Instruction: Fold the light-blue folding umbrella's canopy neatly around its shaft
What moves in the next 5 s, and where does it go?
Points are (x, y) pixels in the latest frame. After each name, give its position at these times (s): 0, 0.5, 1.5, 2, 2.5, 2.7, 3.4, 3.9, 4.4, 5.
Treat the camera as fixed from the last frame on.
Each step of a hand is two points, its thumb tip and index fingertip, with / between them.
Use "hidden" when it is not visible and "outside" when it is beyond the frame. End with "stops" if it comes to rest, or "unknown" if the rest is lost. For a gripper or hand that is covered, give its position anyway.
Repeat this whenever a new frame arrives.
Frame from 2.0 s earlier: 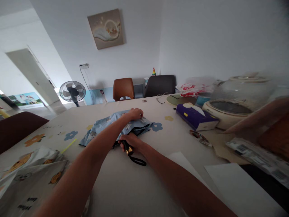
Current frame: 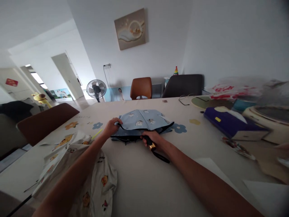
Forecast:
left hand: (117, 126)/(121, 125) (129, 127)/(140, 122) (132, 125)/(137, 116) (131, 112)/(132, 113) unknown
right hand: (142, 134)/(142, 135) (141, 134)/(141, 135) (142, 129)/(142, 137) (142, 129)/(142, 136) (141, 129)/(142, 135) (141, 129)/(142, 135) (142, 128)/(142, 136) stops

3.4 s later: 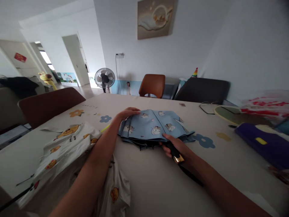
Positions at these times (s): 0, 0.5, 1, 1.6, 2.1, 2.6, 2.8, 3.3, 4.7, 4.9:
left hand: (140, 112)/(141, 112) (137, 104)/(139, 103) (138, 105)/(140, 99) (131, 118)/(134, 116) (133, 109)/(131, 110) (131, 116)/(130, 115) (131, 116)/(130, 115) (131, 113)/(132, 112) (137, 114)/(134, 109) (150, 120)/(145, 112)

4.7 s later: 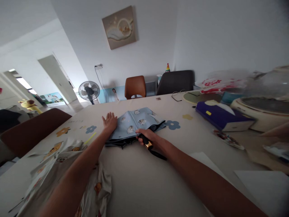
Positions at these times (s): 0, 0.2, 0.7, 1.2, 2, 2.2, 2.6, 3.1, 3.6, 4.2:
left hand: (117, 117)/(114, 113) (127, 119)/(123, 114) (127, 125)/(125, 120) (121, 123)/(119, 121) (157, 118)/(163, 118) (158, 117)/(160, 118) (155, 109)/(157, 110) (128, 100)/(131, 99) (114, 117)/(114, 117) (113, 121)/(112, 122)
right hand: (136, 131)/(138, 134) (136, 131)/(137, 135) (135, 131)/(137, 134) (135, 132)/(137, 135) (137, 131)/(137, 134) (136, 132)/(137, 134) (136, 131)/(137, 136) (136, 131)/(137, 134) (135, 131)/(136, 132) (140, 124)/(135, 130)

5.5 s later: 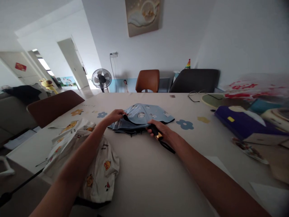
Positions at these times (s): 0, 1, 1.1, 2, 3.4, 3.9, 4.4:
left hand: (125, 116)/(126, 117) (132, 107)/(131, 110) (135, 105)/(134, 107) (137, 104)/(136, 106) (124, 124)/(125, 123) (129, 117)/(129, 116) (147, 106)/(148, 102)

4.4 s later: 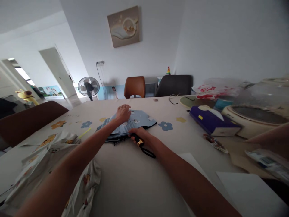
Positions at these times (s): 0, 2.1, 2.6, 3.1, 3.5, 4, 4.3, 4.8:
light-blue folding umbrella: (127, 125) (129, 121) (132, 118) (128, 120) (122, 124) (122, 124) stops
right hand: (128, 132)/(130, 134) (129, 131)/(130, 134) (129, 131)/(130, 134) (129, 131)/(130, 132) (127, 132)/(129, 133) (125, 134)/(128, 135) stops

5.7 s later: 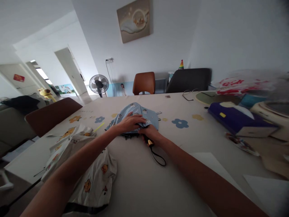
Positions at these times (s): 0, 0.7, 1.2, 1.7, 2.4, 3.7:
left hand: (139, 126)/(147, 124) (138, 127)/(145, 121) (124, 112)/(125, 108) unknown
right hand: (139, 132)/(141, 131) (142, 124)/(142, 129) (141, 127)/(142, 129) stops

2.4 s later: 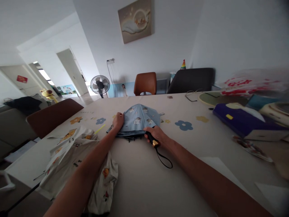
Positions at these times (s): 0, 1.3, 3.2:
light-blue folding umbrella: (138, 122) (138, 124) (150, 112)
left hand: (122, 115)/(122, 114) (143, 120)/(140, 114) (148, 113)/(145, 111)

